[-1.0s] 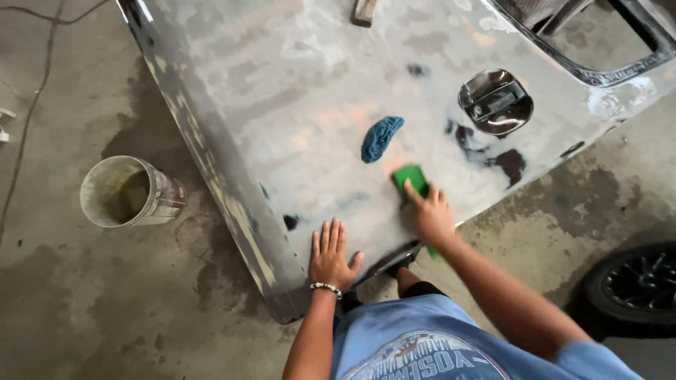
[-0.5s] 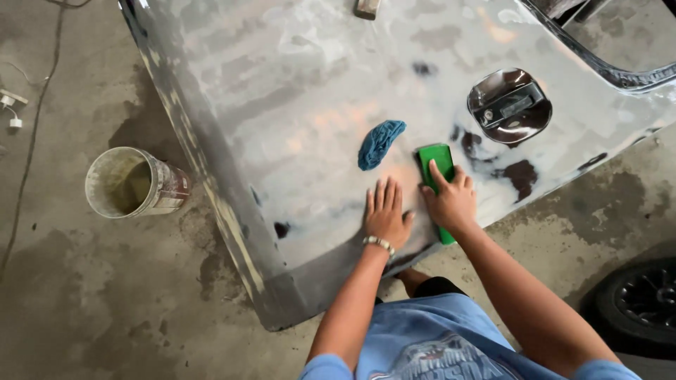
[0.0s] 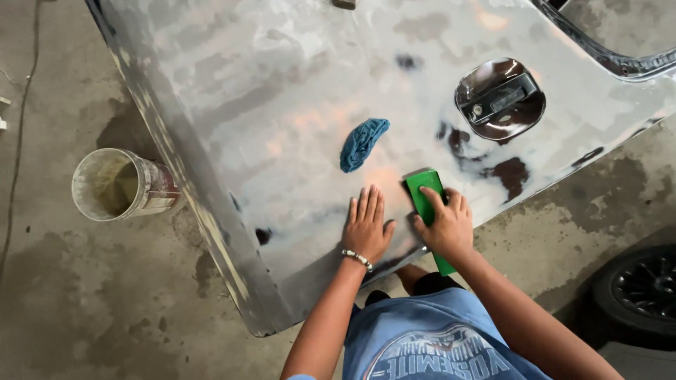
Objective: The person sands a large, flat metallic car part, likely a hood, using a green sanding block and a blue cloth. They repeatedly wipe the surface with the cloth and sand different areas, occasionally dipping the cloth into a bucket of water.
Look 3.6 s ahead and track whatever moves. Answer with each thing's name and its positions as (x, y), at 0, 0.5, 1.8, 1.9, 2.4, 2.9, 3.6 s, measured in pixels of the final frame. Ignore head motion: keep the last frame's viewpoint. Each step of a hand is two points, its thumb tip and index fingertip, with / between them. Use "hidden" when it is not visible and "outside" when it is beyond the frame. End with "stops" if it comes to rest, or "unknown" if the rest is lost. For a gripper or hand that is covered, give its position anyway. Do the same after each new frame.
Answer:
green sanding block: (435, 222) (432, 236) (410, 222) (405, 208) (407, 207) (406, 200) (413, 209)
left hand: (394, 223)/(379, 192) (379, 212)/(370, 186) (362, 198)/(356, 174) stops
right hand: (413, 217)/(423, 186) (404, 225)/(408, 195) (377, 212)/(380, 186) (372, 200)/(374, 174) (374, 200)/(379, 171) (372, 192)/(375, 165) (380, 198)/(383, 173)

